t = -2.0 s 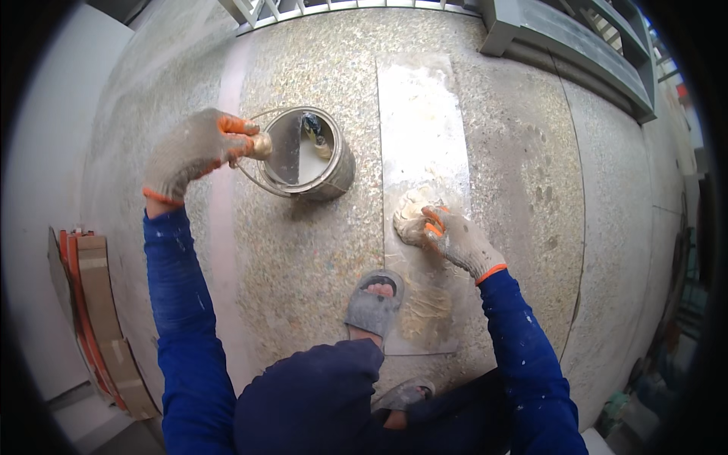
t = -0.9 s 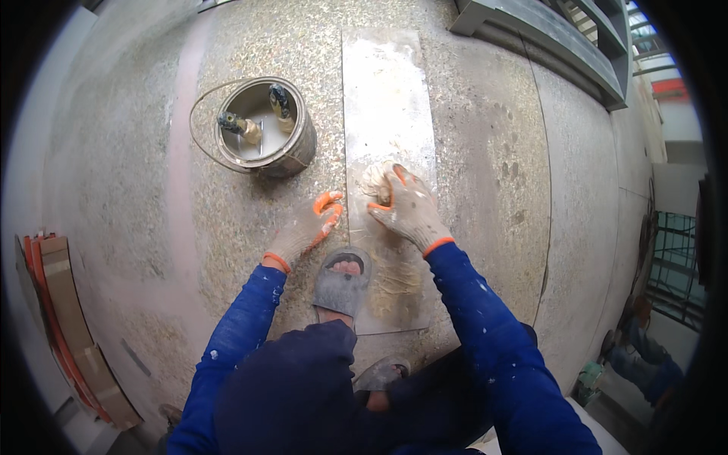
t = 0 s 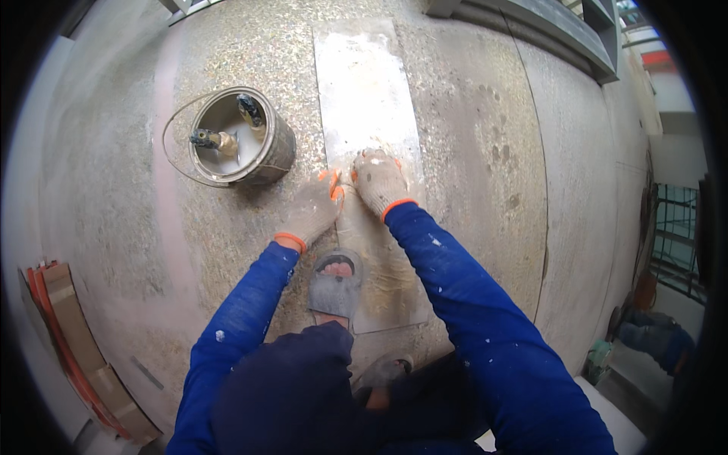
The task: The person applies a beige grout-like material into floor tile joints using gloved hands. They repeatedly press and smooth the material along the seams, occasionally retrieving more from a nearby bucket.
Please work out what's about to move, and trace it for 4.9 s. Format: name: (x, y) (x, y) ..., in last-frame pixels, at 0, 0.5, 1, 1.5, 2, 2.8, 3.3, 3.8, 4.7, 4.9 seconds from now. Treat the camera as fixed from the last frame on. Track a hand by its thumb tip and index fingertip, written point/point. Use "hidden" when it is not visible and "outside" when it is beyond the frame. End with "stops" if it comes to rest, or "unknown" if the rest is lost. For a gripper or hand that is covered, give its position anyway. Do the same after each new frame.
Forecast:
lump of beige putty: (359, 179) (368, 196) (378, 223) (330, 201) (297, 214) (312, 227) (355, 229) (409, 197) (594, 332) (587, 347)
left hand: (341, 192)/(336, 170) (362, 194)/(357, 174) (351, 199)/(359, 198) (301, 172)/(342, 169) (274, 202)/(300, 178) (279, 197)/(315, 199) (341, 207)/(365, 198) (436, 191)/(433, 176) (610, 304)/(613, 324) (604, 322)/(605, 342)
right hand: (360, 177)/(362, 174) (383, 215)/(375, 174) (392, 223)/(383, 207) (371, 181)/(376, 160) (351, 193)/(352, 190) (386, 206)/(387, 199) (362, 235)/(364, 216) (421, 181)/(413, 166) (621, 394)/(620, 350) (606, 411)/(612, 372)

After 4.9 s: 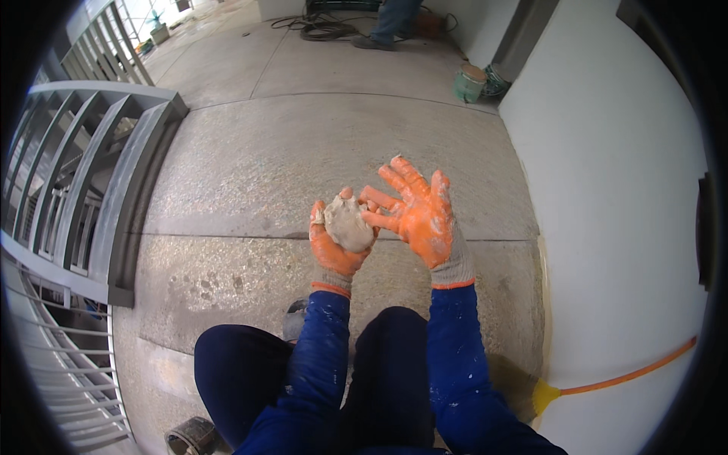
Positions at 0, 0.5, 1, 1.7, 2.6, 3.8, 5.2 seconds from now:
lump of beige putty: (348, 224) (424, 203) (453, 237) (456, 259) (509, 250) stops
left hand: (315, 203)/(346, 189) (416, 182)/(443, 181) (446, 196)/(472, 217) (464, 237)/(475, 257) (521, 244)/(512, 241) (520, 242)/(513, 242) (519, 238)/(512, 239)
right hand: (447, 176)/(392, 163) (424, 202)/(451, 185) (449, 226)/(459, 200) (472, 265)/(471, 253) (521, 251)/(515, 251) (530, 253)/(533, 248) (530, 248)/(533, 244)

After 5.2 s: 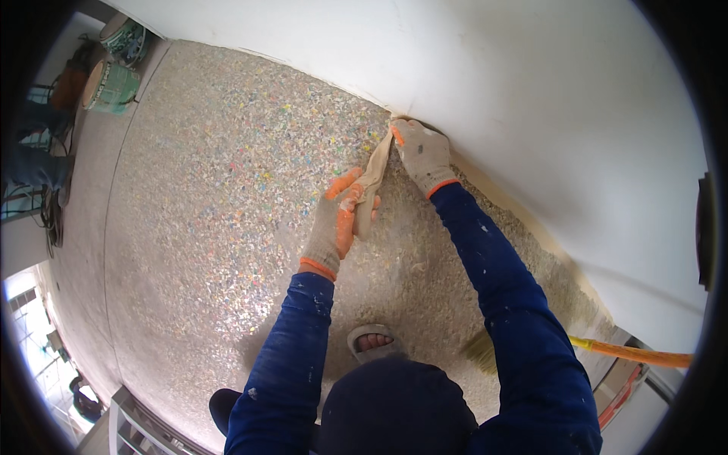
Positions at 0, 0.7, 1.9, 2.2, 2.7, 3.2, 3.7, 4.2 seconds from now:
lump of beige putty: (367, 191) (337, 208) (318, 239) (314, 244) (311, 263) (307, 279) (303, 287) (301, 299)
left hand: (359, 183)/(357, 170) (315, 192)/(333, 178) (296, 223)/(315, 204) (291, 232)/(311, 211) (287, 247)/(306, 229) (284, 271)/(302, 246) (278, 279)/(297, 257) (276, 294)/(296, 269)
right hand: (400, 136)/(398, 123) (385, 141)/(380, 138) (365, 161)/(364, 158) (366, 171)/(363, 170) (361, 179)/(359, 177) (356, 194)/(351, 190) (350, 199)/(346, 191) (347, 209)/(345, 206)

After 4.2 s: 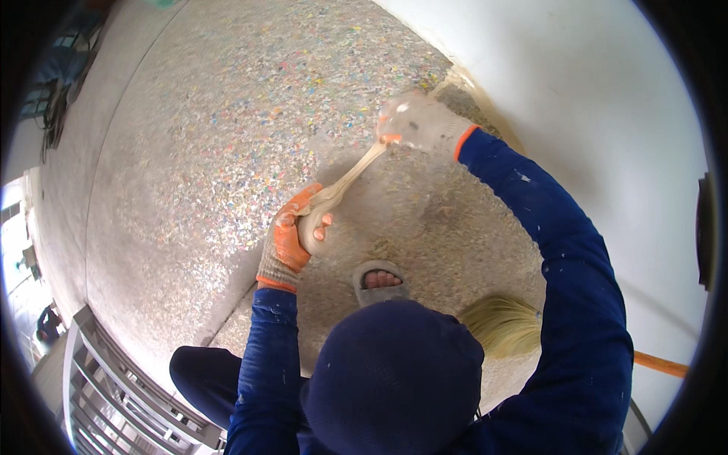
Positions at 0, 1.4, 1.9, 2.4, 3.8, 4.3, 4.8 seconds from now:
lump of beige putty: (315, 217) (304, 245) (286, 249) (286, 258) (280, 265) stops
left hand: (295, 201)/(316, 186) (272, 235)/(304, 218) (262, 236)/(291, 222) (259, 247)/(291, 231) (253, 255)/(285, 237) (251, 254)/(279, 241) (256, 251)/(279, 239)
right hand: (388, 138)/(384, 136) (384, 162)/(373, 157) (363, 184)/(355, 180) (366, 168)/(355, 163) (344, 191)/(341, 183) (333, 203)/(326, 198) (320, 217)/(310, 208)

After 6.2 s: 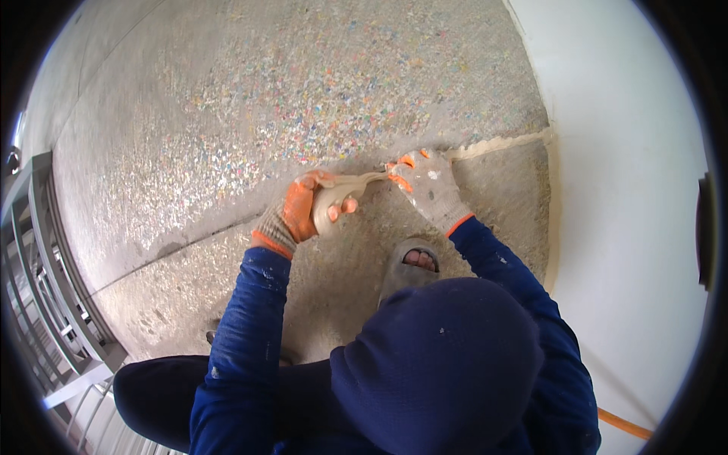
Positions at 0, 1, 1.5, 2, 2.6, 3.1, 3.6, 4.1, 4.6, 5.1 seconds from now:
lump of beige putty: (333, 199) (323, 204) (329, 207) (313, 210) (299, 205) (293, 207) (286, 209) (277, 213) (269, 223) (255, 218)
left hand: (324, 175)/(350, 178) (312, 176)/(332, 181) (331, 192)/(342, 186) (317, 191)/(331, 190) (300, 194)/(315, 192) (295, 197)/(309, 197) (285, 189)/(301, 199) (276, 195)/(293, 199) (271, 205)/(288, 208) (252, 200)/(270, 205)
right hand: (403, 182)/(392, 168) (361, 197)/(356, 175) (390, 181)/(387, 165) (376, 180)/(375, 164) (393, 178)/(389, 171) (383, 183)/(374, 170) (363, 191)/(354, 179) (357, 188)/(348, 178) (330, 200)/(325, 190) (334, 199)/(327, 190)

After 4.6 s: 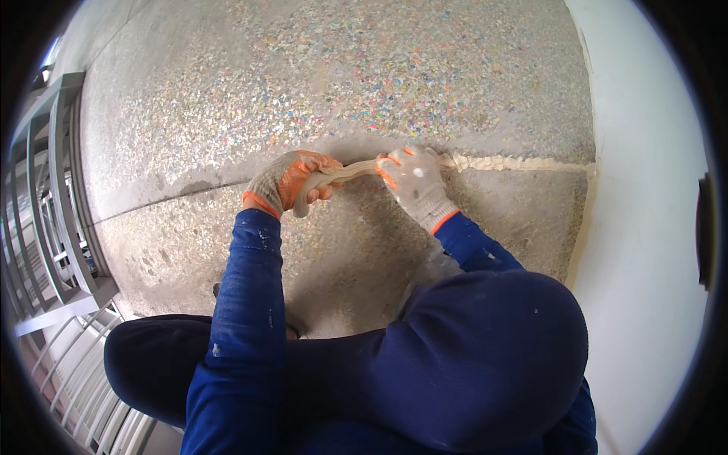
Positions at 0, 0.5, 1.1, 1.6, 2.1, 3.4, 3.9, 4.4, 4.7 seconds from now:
lump of beige putty: (317, 182) (302, 174) (293, 178) (306, 177) (313, 167) (272, 182) (259, 182) stops
left hand: (327, 164)/(340, 172) (306, 154)/(322, 164) (304, 163)/(317, 168) (310, 188)/(317, 176) (324, 149)/(330, 167) (273, 160)/(287, 173) (260, 159)/(270, 180) (261, 165)/(273, 180) (256, 163)/(268, 180)
right hand: (385, 174)/(382, 163) (388, 174)/(382, 164) (364, 174)/(359, 163) (456, 133)/(454, 127) (417, 171)/(425, 168) (350, 176)/(345, 167) (340, 172)/(336, 164) (341, 178)/(337, 168) (338, 174)/(335, 161)

